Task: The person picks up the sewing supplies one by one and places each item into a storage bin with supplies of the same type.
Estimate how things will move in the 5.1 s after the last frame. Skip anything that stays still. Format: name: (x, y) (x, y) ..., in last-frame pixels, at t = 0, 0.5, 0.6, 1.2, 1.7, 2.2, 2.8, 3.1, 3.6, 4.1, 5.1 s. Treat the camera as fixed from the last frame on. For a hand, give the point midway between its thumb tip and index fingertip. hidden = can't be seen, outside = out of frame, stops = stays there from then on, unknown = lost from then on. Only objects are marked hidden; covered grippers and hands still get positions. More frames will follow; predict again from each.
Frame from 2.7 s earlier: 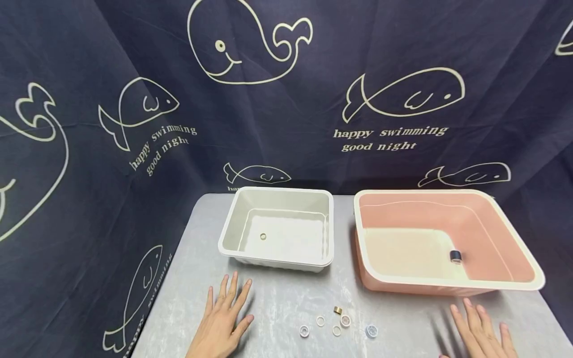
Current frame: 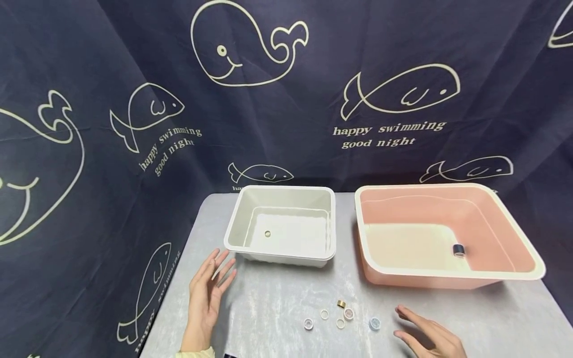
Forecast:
left hand: (219, 255) (222, 251) (223, 249) (228, 245) stops
right hand: (404, 322) (385, 319) (383, 319) (377, 321) (372, 320) (355, 311) (340, 302) (341, 304) (343, 307) (343, 311) (340, 302)

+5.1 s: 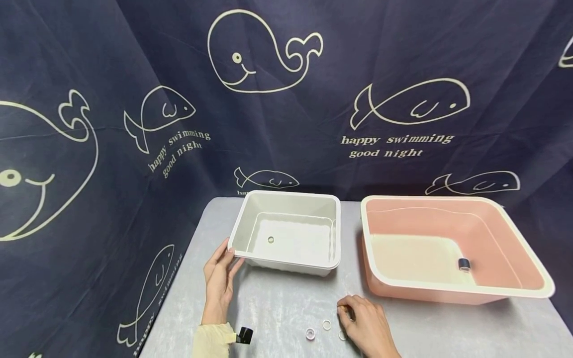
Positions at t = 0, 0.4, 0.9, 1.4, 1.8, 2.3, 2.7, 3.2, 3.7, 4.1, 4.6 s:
wide gold metal thimble ring: (339, 306) (336, 302) (328, 299) (323, 294) (321, 285) (311, 269) (304, 248) (290, 225) (281, 199) (272, 186) (270, 192)
right hand: (344, 311) (338, 303) (331, 304) (329, 295) (326, 286) (315, 269) (308, 251) (294, 227) (283, 198) (274, 187) (273, 193)

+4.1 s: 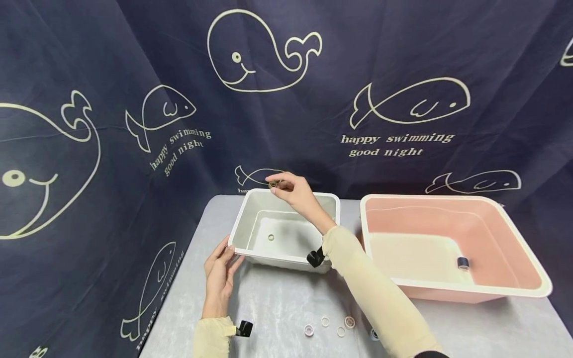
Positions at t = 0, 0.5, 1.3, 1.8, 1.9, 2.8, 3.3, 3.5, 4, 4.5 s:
wide gold metal thimble ring: (272, 185) (270, 191) (274, 212) (271, 217) (272, 219) (273, 226) stops
right hand: (274, 186) (273, 192) (280, 213) (278, 218) (278, 219) (280, 230) (280, 232) (280, 232) (280, 233) (279, 228)

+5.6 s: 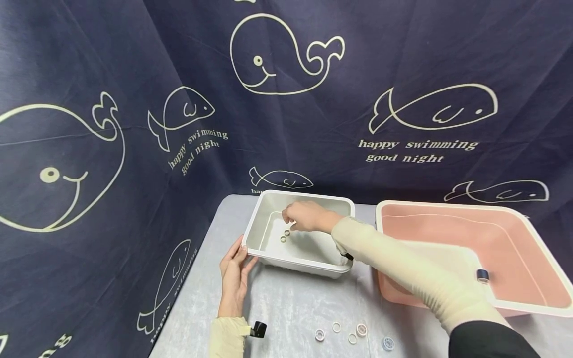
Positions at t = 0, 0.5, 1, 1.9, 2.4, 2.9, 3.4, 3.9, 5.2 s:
right hand: (296, 228) (302, 230) (305, 237) (299, 271) (298, 291) (305, 300) (311, 307) (316, 316) (327, 330)

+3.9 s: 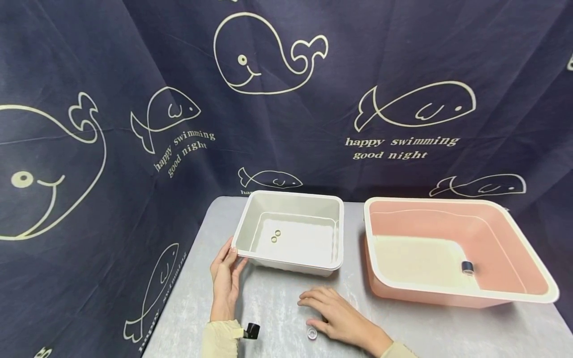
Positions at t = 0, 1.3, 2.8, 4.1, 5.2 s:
thin pale metal thimble ring: hidden hidden (320, 310) (314, 283) (304, 248)
right hand: (307, 315) (319, 328) (322, 317) (314, 287) (302, 250)

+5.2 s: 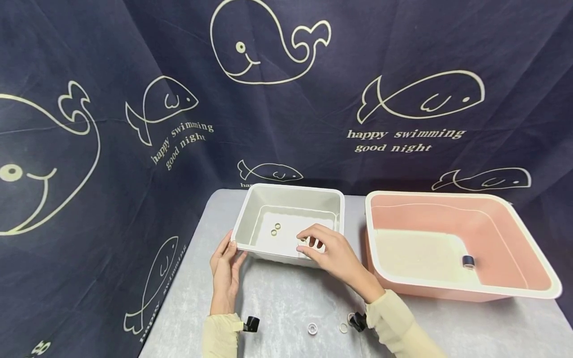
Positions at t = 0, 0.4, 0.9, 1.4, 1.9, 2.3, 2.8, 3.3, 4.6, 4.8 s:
thin pale metal thimble ring: (304, 244) (301, 234) (292, 224) (284, 219) (280, 217) (282, 217) (283, 219) (282, 222) (283, 229) (284, 229)
right hand: (302, 246) (300, 237) (294, 227) (287, 222) (284, 219) (286, 220) (289, 220) (289, 222) (291, 230) (291, 230)

